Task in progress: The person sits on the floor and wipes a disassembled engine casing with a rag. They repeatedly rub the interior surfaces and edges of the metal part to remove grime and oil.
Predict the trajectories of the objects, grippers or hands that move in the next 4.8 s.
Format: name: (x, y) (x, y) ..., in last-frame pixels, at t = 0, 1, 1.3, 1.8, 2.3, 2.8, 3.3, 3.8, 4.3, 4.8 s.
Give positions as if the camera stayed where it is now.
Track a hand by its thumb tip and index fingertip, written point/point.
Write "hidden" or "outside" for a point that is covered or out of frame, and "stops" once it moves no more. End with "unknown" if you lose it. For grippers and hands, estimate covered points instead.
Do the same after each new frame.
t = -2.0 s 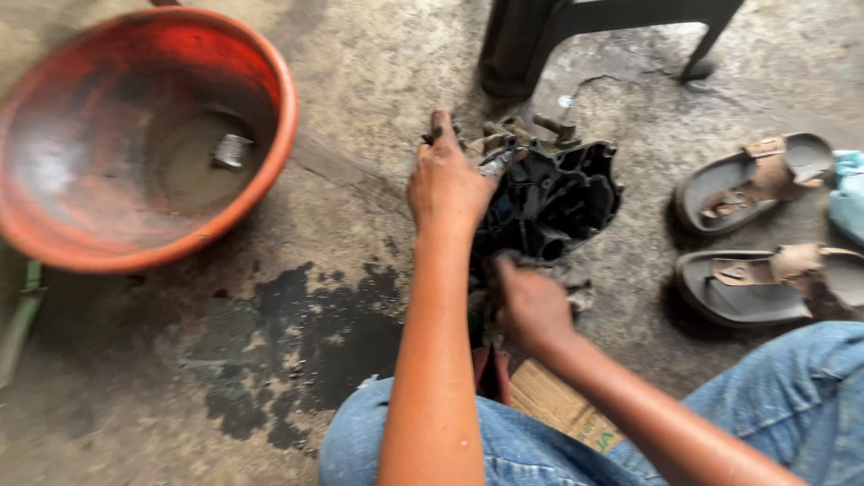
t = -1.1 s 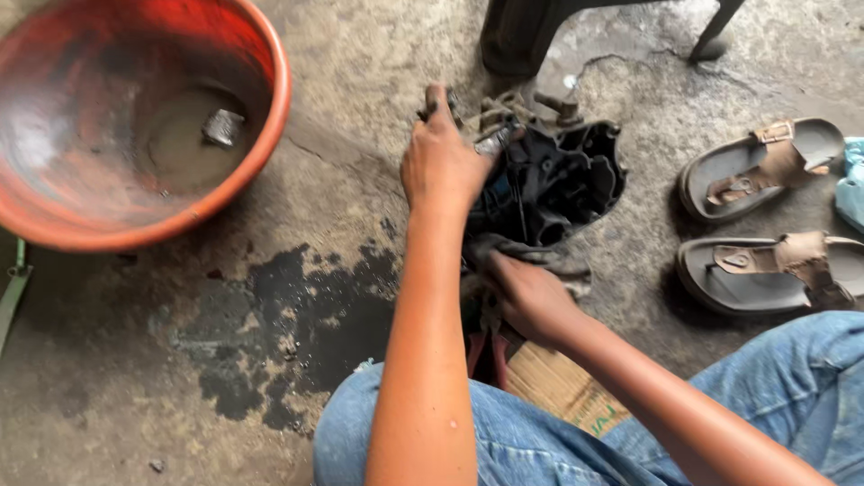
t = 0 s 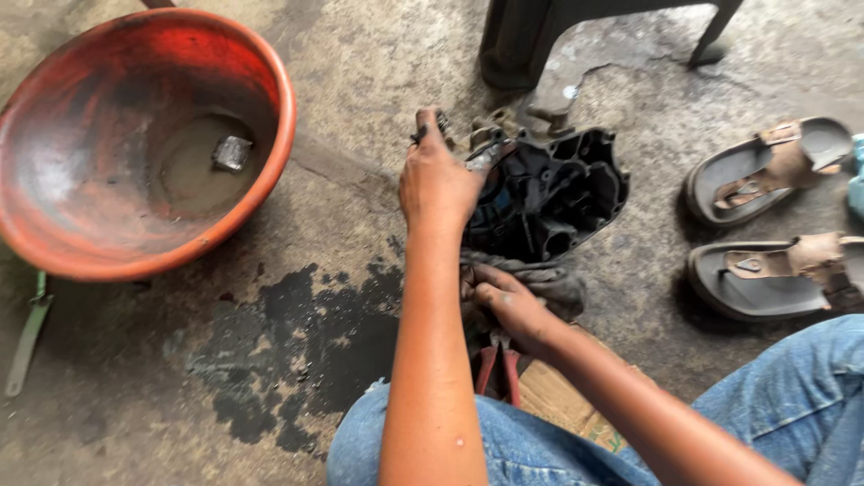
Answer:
dark metal engine casing: (535, 197) (534, 189) (526, 205) (524, 174) (527, 172) (545, 170) (539, 165) (545, 171) stops
dirty grey rag: (532, 283) (530, 275) (555, 291) (643, 273) (570, 293) (559, 290) (534, 303) (538, 308) (544, 306) (534, 317)
left hand: (500, 156)/(427, 110) (506, 148)/(431, 101) (498, 151)/(421, 106) (457, 139)/(383, 166) (462, 133)/(382, 161) (482, 149)/(407, 152) (469, 163)/(403, 152) (491, 145)/(412, 148) (499, 146)/(417, 144) (512, 138)/(429, 131)
right hand: (465, 296)/(452, 282) (488, 307)/(476, 286) (569, 272)/(562, 274) (710, 256)/(706, 235) (566, 276)/(554, 259) (503, 299)/(500, 293) (531, 300)/(531, 293) (544, 299)/(548, 288) (521, 299)/(510, 294) (536, 305)/(529, 295)

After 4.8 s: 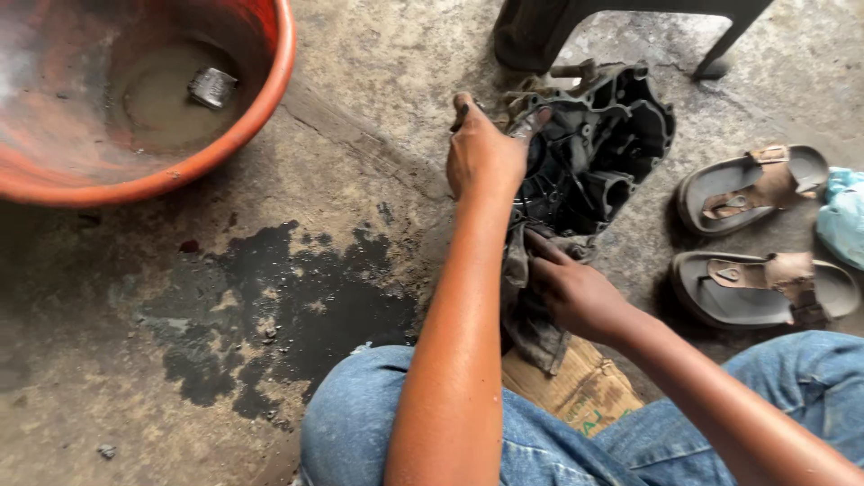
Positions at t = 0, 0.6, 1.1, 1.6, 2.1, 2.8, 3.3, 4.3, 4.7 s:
dark metal engine casing: (578, 155) (584, 150) (584, 154) (586, 157) (581, 160) (585, 151) (593, 144) (585, 151) (602, 153)
dirty grey rag: (537, 300) (545, 292) (621, 279) (608, 235) (591, 254) (579, 248) (596, 248) (565, 244) (558, 259)
left hand: (547, 113)/(458, 96) (551, 112)/(464, 98) (539, 119)/(457, 98) (552, 112)/(458, 99) (550, 115)/(461, 102) (555, 108)/(456, 89) (563, 111)/(474, 90) (540, 135)/(482, 78) (562, 124)/(494, 72)
right hand: (542, 287)/(534, 277) (543, 292)/(541, 280) (669, 290)/(678, 257) (620, 231)/(626, 217) (572, 257)/(571, 243) (570, 256)/(556, 234) (570, 246)/(567, 224) (571, 286)/(568, 282) (567, 277)/(560, 275)

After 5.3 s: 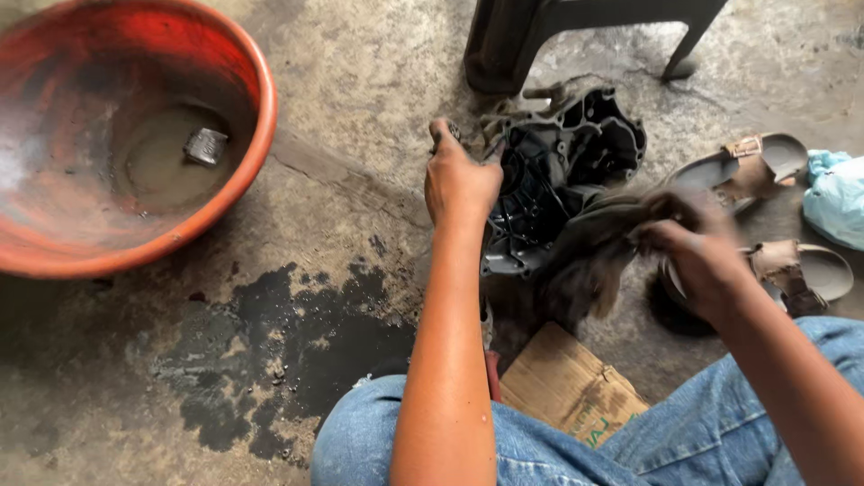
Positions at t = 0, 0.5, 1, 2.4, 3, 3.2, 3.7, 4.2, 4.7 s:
dark metal engine casing: (549, 175) (553, 167) (552, 161) (565, 162) (563, 158) (557, 158) (537, 175) (591, 147) (591, 147)
dirty grey rag: (594, 250) (569, 230) (570, 229) (548, 317) (568, 350) (572, 336) (576, 323) (568, 319) (647, 281)
left hand: (492, 162)/(430, 119) (505, 148)/(445, 117) (527, 140)/(457, 113) (492, 156)/(431, 118) (484, 156)/(416, 128) (468, 162)/(407, 127) (458, 172)/(390, 164) (484, 137)/(411, 117) (654, 229)/(622, 203)
right hand: (650, 231)/(652, 210) (531, 263)/(531, 240) (558, 266)/(547, 239) (572, 341)/(564, 305) (601, 318)/(592, 306) (613, 304)/(614, 294) (627, 282)/(613, 287) (623, 275)/(602, 275) (677, 240)/(638, 238)

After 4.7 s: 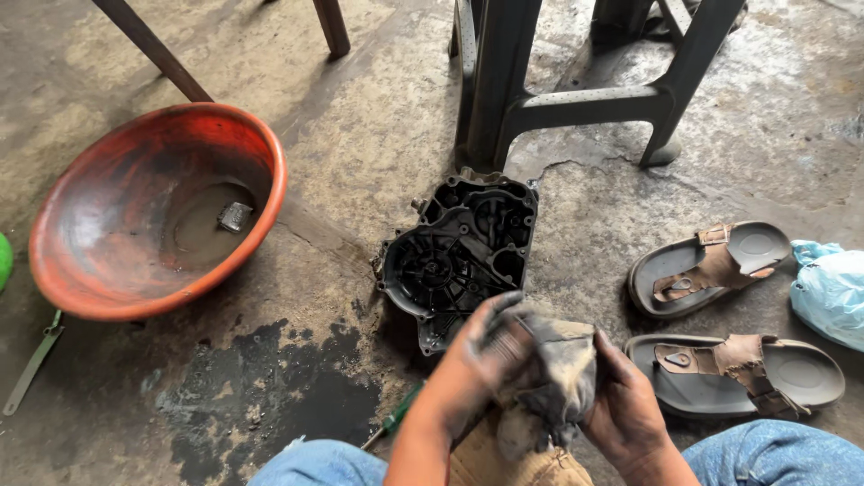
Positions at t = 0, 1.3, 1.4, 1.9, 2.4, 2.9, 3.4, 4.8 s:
dirty grey rag: (551, 375) (588, 359) (621, 382) (591, 376) (611, 382) (582, 336) (599, 331) (626, 347)
left hand: (527, 329)/(525, 296) (651, 428)/(665, 379) (604, 413)/(602, 331) (518, 326)/(530, 264) (506, 303)/(536, 261) (561, 325)/(537, 247) (585, 334)/(550, 274) (618, 372)/(612, 296)
right hand: (602, 335)/(564, 328) (597, 372)/(583, 358) (604, 370)/(590, 356) (575, 368)/(588, 351) (616, 331)/(599, 333) (578, 314)/(573, 316) (587, 322)/(588, 316) (643, 316)/(630, 315)

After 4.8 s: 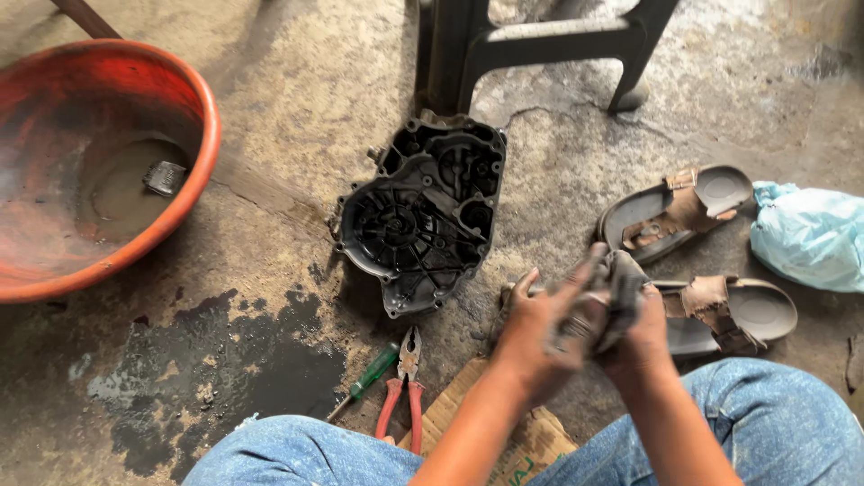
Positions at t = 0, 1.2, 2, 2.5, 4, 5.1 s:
dark metal engine casing: (424, 213) (424, 213) (424, 213) (424, 213) (435, 219) (466, 220)
dirty grey rag: (610, 300) (512, 293) (516, 361) (505, 359) (509, 365) (497, 363)
left hand: (604, 325)/(598, 247) (474, 267)/(483, 271) (512, 323)/(509, 296) (489, 268)/(484, 263) (368, 222)/(323, 197) (396, 225)/(382, 182)
right hand: (626, 269)/(612, 268) (499, 327)/(511, 284) (533, 339)/(535, 294) (550, 326)/(540, 321) (529, 323)/(539, 295) (506, 339)/(511, 324)

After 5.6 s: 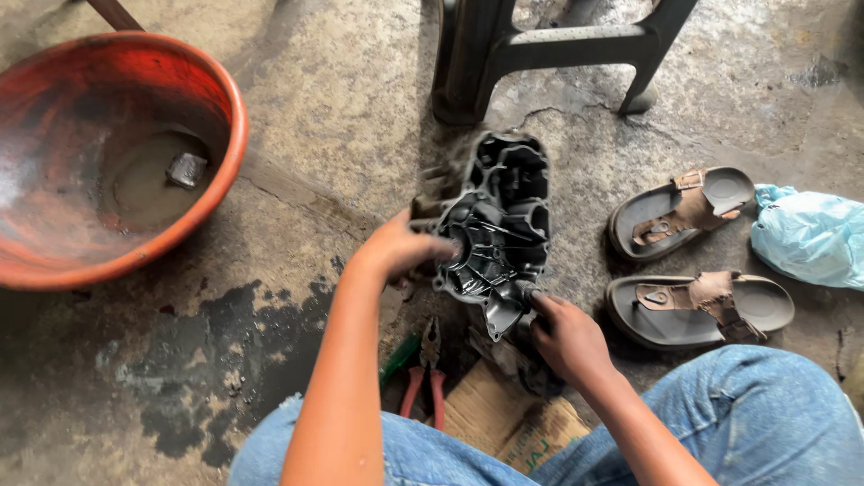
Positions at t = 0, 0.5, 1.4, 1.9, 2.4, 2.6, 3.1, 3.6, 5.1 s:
dark metal engine casing: (491, 232) (483, 233) (490, 218) (495, 217) (492, 216) (492, 221) (494, 213) (488, 218) (490, 211)
dirty grey rag: (524, 354) (499, 343) (496, 337) (529, 323) (521, 321) (511, 322) (506, 313) (565, 282) (560, 274)
left hand: (451, 251)/(432, 221) (419, 265)/(399, 230) (434, 248)/(419, 223) (434, 246)/(403, 210) stops
right hand: (535, 323)/(533, 297) (499, 354)/(493, 325) (495, 336)/(485, 323) (500, 325)/(487, 317) (507, 319)/(489, 313) (513, 325)/(502, 315) (524, 318)/(496, 290) (622, 258)/(627, 230) (493, 327)/(495, 316)

